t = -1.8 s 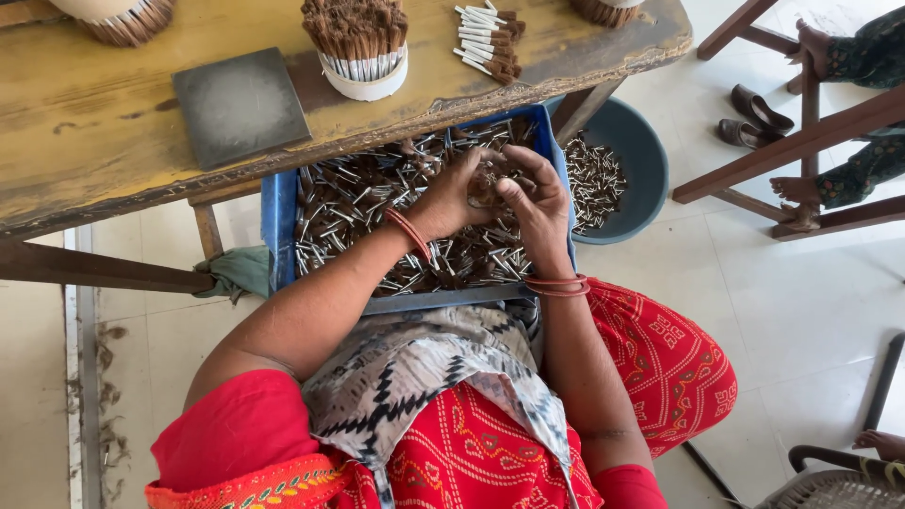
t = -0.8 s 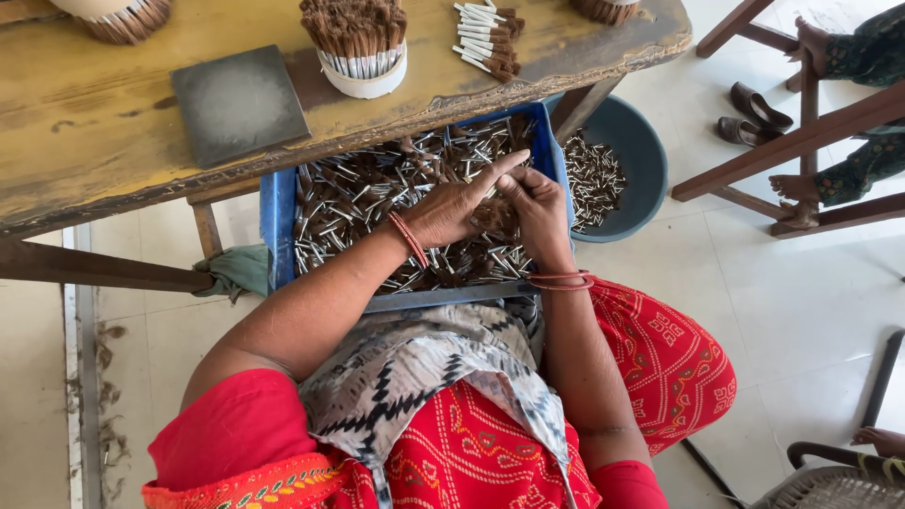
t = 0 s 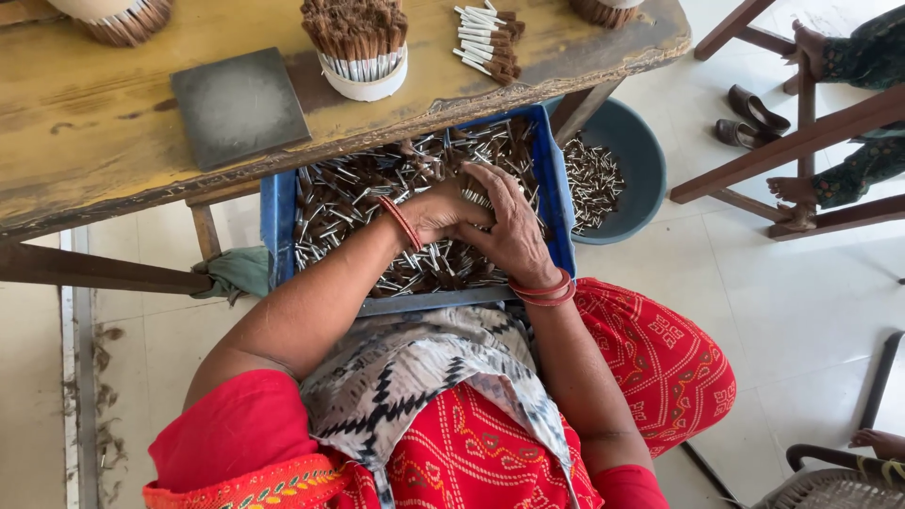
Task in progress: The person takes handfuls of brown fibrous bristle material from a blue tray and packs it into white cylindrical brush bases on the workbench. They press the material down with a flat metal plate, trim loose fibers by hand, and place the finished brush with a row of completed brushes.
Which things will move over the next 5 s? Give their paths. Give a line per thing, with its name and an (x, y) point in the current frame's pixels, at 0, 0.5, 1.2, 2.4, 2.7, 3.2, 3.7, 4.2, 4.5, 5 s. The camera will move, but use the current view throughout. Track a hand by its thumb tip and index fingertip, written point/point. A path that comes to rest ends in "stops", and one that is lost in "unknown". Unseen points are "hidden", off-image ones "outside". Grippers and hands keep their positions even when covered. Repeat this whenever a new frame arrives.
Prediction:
white ring packed with brown bristle tips: (361, 49) (361, 49) (361, 49) (361, 49) (361, 49) (361, 49) (361, 49) (369, 24) (368, 20) (346, 15)
handful of brown bristle tips: (474, 191) (465, 178) (466, 179) (460, 159) (469, 199) (452, 178) (381, 69) outside outside outside
left hand: (493, 218)/(503, 185) (485, 186)/(489, 167) (488, 198)/(490, 173) (483, 168)/(483, 155) (491, 230)/(499, 206) (464, 207)/(459, 142) (393, 84)/(387, 52) outside outside outside
right hand: (455, 230)/(471, 162) (451, 237)/(476, 154) (454, 224)/(482, 155) (488, 187)/(498, 178) (451, 239)/(458, 179) (457, 207)/(467, 157) (412, 66)/(410, 34) (365, 56)/(363, 32) (369, 57)/(360, 20) (569, 155)/(579, 140)

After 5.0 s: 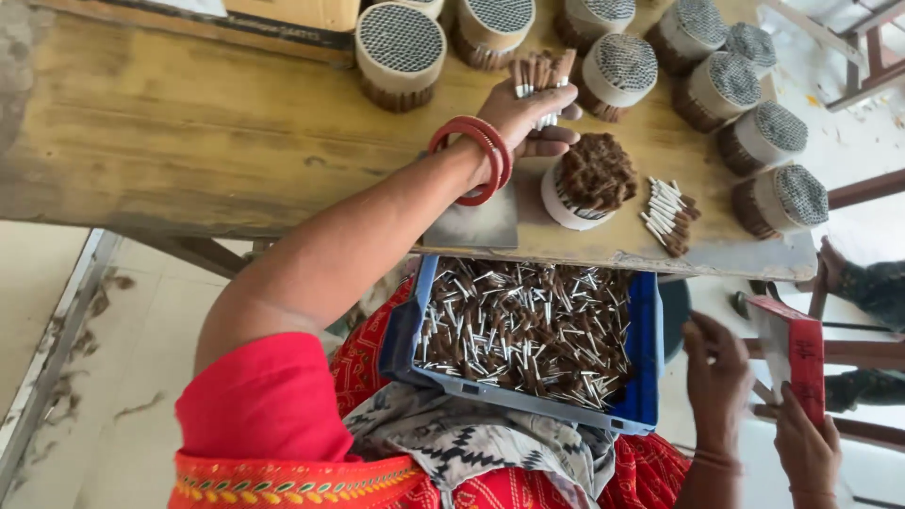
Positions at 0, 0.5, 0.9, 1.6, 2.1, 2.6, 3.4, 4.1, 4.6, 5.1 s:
white ring packed with brown bristle tips: (590, 181) (590, 181) (590, 181) (590, 181) (590, 181) (590, 181) (611, 150) (609, 159) (634, 161) (614, 164)
handful of brown bristle tips: (543, 79) (549, 78) (489, 82) (519, 80) (509, 64) (590, 147) (559, 118) (558, 116) (582, 118) hidden
blue plastic tray of bristle tips: (523, 334) (500, 325) (488, 311) (509, 313) stops
left hand: (570, 87)/(570, 88) (572, 89)/(569, 83) (519, 90)/(514, 91) (550, 90)/(541, 98) (546, 76)/(541, 84) (607, 181)/(618, 118) (583, 123)/(585, 121) (587, 130)/(582, 136) (584, 143)/(586, 83) (592, 222)/(634, 103)
right hand: (687, 326)/(695, 313) (617, 380)/(628, 353) (598, 370)/(625, 338) (677, 326)/(684, 313) (528, 192)/(556, 130) (608, 176)/(633, 123) (639, 185)/(639, 168) (624, 188)/(623, 167) (577, 162)/(580, 119) (635, 191)/(635, 182)

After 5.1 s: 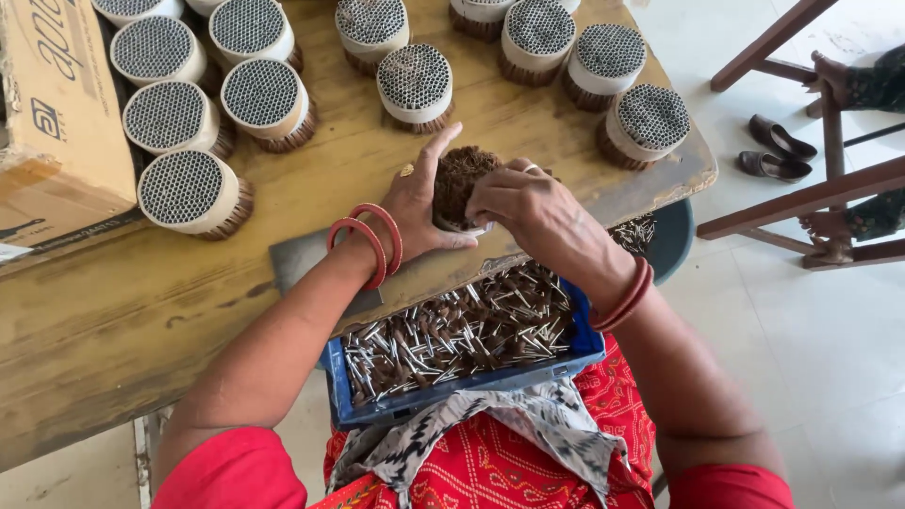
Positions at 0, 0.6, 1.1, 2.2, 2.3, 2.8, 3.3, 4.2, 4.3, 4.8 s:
small pile of white-stemmed bristle tips: (526, 183) (526, 183) (526, 183) (522, 193) (523, 194) (479, 209) (480, 211) (521, 186) stops
left hand: (474, 245)/(453, 121) (473, 241)/(452, 121) (474, 247)/(458, 133) (473, 228)/(433, 117) (466, 219)/(433, 124) (471, 234)/(467, 193) (452, 205)/(460, 199) (472, 245)/(464, 135) (473, 237)/(459, 132) (480, 262)/(473, 139)
right hand: (479, 219)/(477, 209) (489, 222)/(470, 209) (477, 215)/(463, 207) (532, 216)/(529, 200) (539, 210)/(536, 196) (482, 219)/(488, 200) (508, 208)/(496, 190) (473, 252)/(453, 226) (484, 244)/(458, 223) (491, 240)/(466, 231)

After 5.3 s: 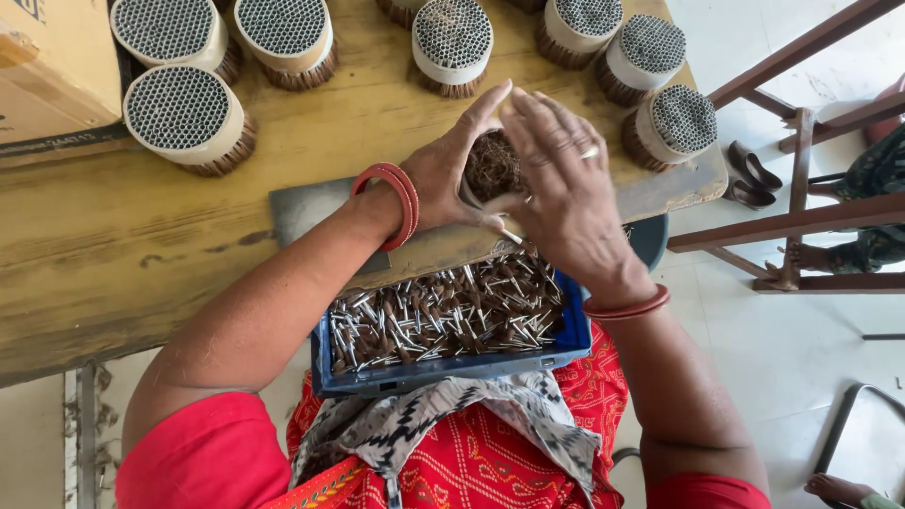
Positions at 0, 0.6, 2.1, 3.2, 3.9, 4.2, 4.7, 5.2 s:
white ring packed with brown bristle tips: (493, 167) (486, 146) (475, 162) (516, 131) (516, 131) (516, 131) (503, 138) (511, 140)
small pile of white-stemmed bristle tips: (560, 157) (560, 157) (560, 157) (518, 155) (487, 164) hidden hidden hidden
left hand: (502, 232)/(502, 84) (496, 200)/(461, 58) (497, 213)/(474, 71) (510, 186)/(509, 102) (497, 168)/(495, 151) (478, 138)/(480, 110) (503, 195)/(501, 99) (506, 197)/(505, 185)
right hand: (478, 207)/(509, 104) (549, 173)/(551, 156) (445, 221)/(473, 113) (545, 174)/(544, 160) (511, 163)/(504, 143) (584, 147)/(577, 132) (586, 164)/(581, 154) (545, 181)/(535, 167)

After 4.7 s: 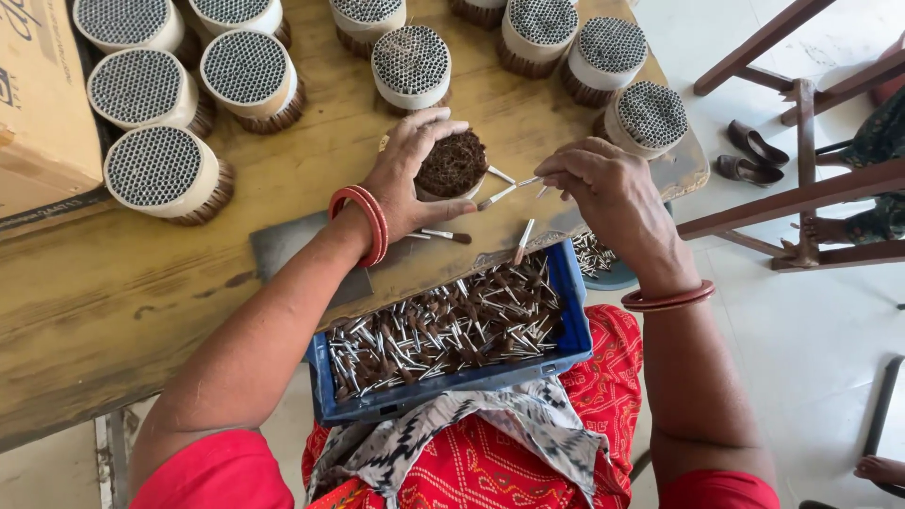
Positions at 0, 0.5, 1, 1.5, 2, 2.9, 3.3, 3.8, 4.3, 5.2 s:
white ring packed with brown bristle tips: (451, 165) (455, 168) (451, 166) (471, 160) (450, 162) (451, 175) (438, 178) (436, 179) (443, 177) (452, 150)
left hand: (474, 212)/(460, 119) (475, 216)/(473, 204) (472, 217)/(469, 200) (475, 227)/(460, 207) (467, 216)/(440, 114) (463, 225)/(461, 124) (463, 227)/(456, 123) (465, 232)/(450, 108) (470, 231)/(442, 102) (470, 215)/(437, 98)
right hand: (550, 175)/(544, 165) (508, 198)/(494, 185) (522, 182)/(512, 171) (488, 205)/(482, 193) (537, 193)/(532, 184) (499, 209)/(470, 198) (472, 220)/(455, 195) (473, 200)/(462, 196) (663, 83)/(667, 56) (687, 133)/(689, 125)

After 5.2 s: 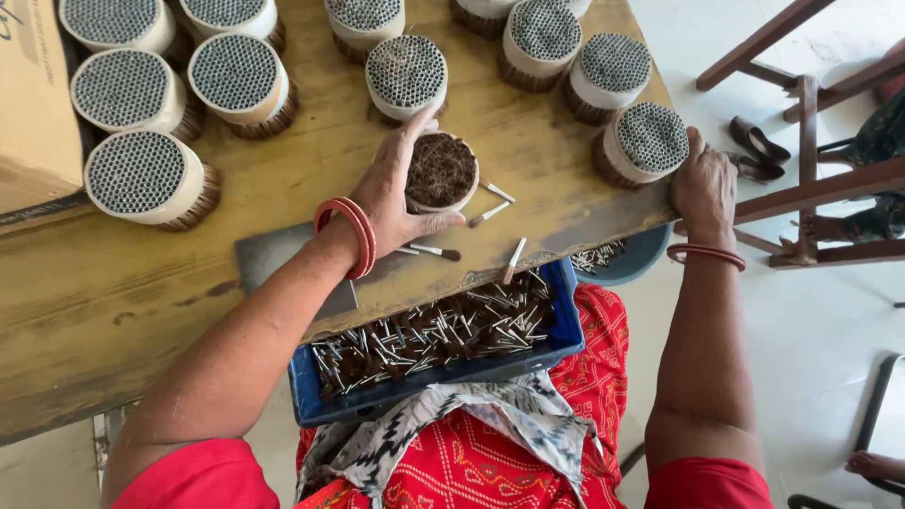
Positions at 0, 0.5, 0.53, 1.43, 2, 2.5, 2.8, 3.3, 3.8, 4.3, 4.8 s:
white ring packed with brown bristle tips: (441, 173) (436, 185) (436, 185) (456, 150) (466, 156) (446, 167) (450, 166) (450, 170) (459, 167) (449, 169) (455, 164)
left hand: (462, 228)/(432, 107) (458, 242)/(427, 117) (457, 242)/(426, 117) (477, 203)/(448, 84) (486, 204)/(442, 67) (484, 207)/(433, 79) (482, 222)/(446, 80) (467, 226)/(443, 89) (470, 222)/(471, 124) (477, 220)/(462, 115) (457, 162)/(443, 100)
right hand: (691, 145)/(694, 135) (693, 146)/(695, 133) (693, 152)/(694, 136) (657, 178)/(663, 152) (444, 199)/(469, 67) (434, 214)/(483, 89) (437, 227)/(448, 115) (496, 229)/(497, 216) (489, 198)/(491, 185) (460, 196)/(478, 120) (477, 232)/(458, 217)

